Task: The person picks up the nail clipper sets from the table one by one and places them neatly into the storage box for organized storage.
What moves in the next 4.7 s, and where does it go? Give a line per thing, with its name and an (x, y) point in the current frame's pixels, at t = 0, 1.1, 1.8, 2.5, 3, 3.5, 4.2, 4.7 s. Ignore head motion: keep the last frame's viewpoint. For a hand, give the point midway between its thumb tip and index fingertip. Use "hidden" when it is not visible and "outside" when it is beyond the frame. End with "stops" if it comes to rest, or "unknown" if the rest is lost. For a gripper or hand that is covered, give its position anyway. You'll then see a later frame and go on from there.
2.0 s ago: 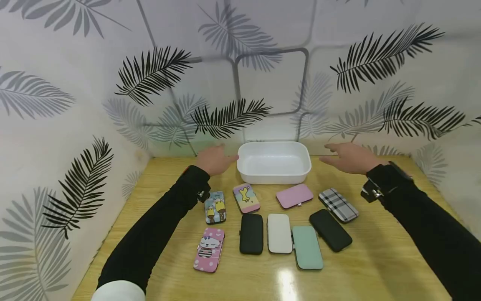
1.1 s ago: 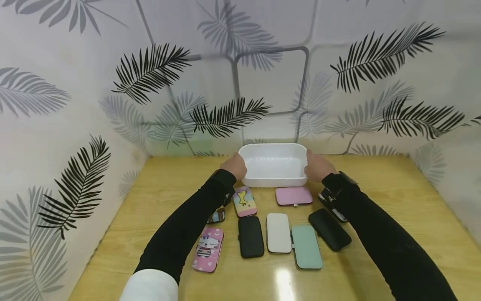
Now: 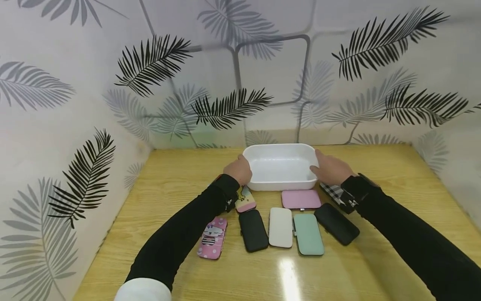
plaid nail clipper case: (335, 195) (336, 196) (331, 156) (298, 170) (297, 171) (302, 169) stops
black nail clipper case: (337, 223) (337, 223) (337, 223) (337, 223) (337, 223) (337, 223) (331, 221) (330, 212)
right hand: (310, 158) (327, 190) (316, 156) (291, 167) (291, 168) (300, 184) (317, 211) (322, 207)

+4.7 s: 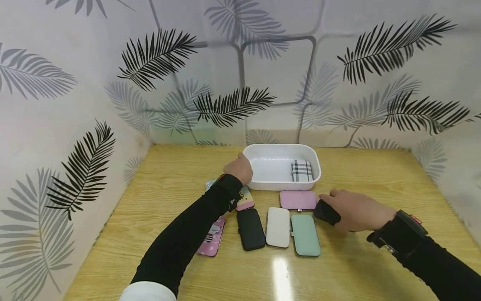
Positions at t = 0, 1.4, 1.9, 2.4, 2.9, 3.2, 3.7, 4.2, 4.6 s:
black nail clipper case: (329, 214) (271, 172) (269, 175) (274, 172) (276, 172) (279, 173) stops
right hand: (320, 209) (268, 167) (264, 173) (270, 173) (267, 175) (271, 177) (271, 177) (280, 175) (287, 218)

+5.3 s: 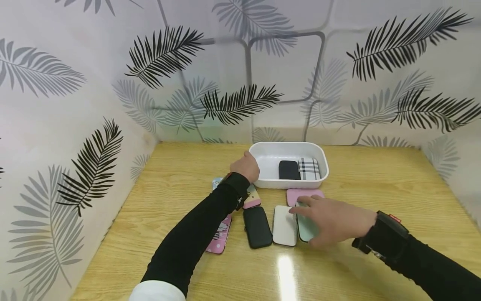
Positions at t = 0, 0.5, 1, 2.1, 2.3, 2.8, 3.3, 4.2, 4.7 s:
mint green nail clipper case: (307, 225) (291, 176) (274, 163) (266, 169) stops
plain pink nail clipper case: (305, 196) (305, 196) (305, 196) (305, 196) (305, 196) (305, 196) (305, 196) (301, 201) (314, 210)
right hand: (295, 220) (279, 179) (267, 163) (261, 172) (260, 172) (264, 168) (285, 183) (294, 201) (307, 209)

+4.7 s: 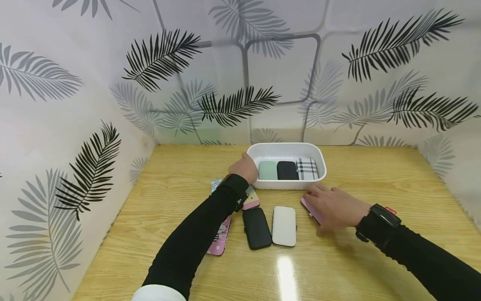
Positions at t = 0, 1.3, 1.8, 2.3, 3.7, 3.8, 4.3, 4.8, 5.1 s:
plain pink nail clipper case: (313, 210) (301, 164) (301, 166) (304, 169) (309, 168) stops
white nail clipper case: (284, 226) (284, 226) (284, 226) (284, 226) (284, 226) (284, 226) (284, 226) (288, 229) (295, 213)
left hand: (249, 160) (249, 161) (249, 161) (249, 161) (253, 156) (259, 157) (291, 208) (292, 222) (298, 206)
right hand: (305, 209) (291, 161) (292, 164) (295, 167) (315, 163) stops

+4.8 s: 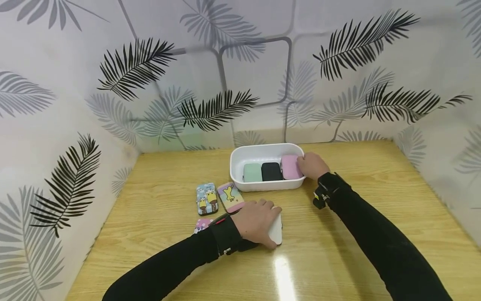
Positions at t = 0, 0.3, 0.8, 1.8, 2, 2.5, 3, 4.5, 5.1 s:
white nail clipper case: (274, 227) (280, 211) (273, 163) (276, 170) (275, 170) stops
black nail clipper case: (247, 245) (247, 245) (247, 245) (247, 245) (247, 245) (247, 245) (247, 245) (251, 235) (257, 193)
left hand: (277, 221) (281, 204) (275, 161) (277, 169) (277, 170) (271, 166) (270, 165) (256, 229) (262, 190)

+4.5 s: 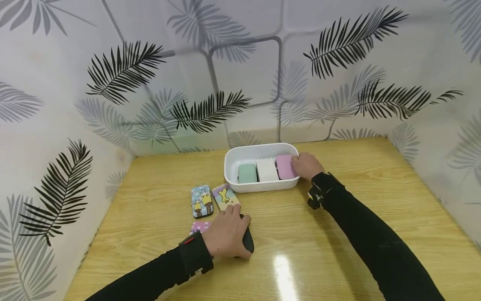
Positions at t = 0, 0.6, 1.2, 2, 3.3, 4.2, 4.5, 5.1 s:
black nail clipper case: (245, 237) (249, 194) (251, 169) (252, 172) (248, 172) (248, 172) (248, 172) hidden
yellow and pink cartoon nail clipper case: (225, 197) (225, 197) (225, 197) (225, 197) (225, 197) (235, 208) (241, 214) (269, 172)
left hand: (251, 230) (255, 191) (256, 165) (258, 170) (235, 193) (241, 202) (248, 207) (273, 167)

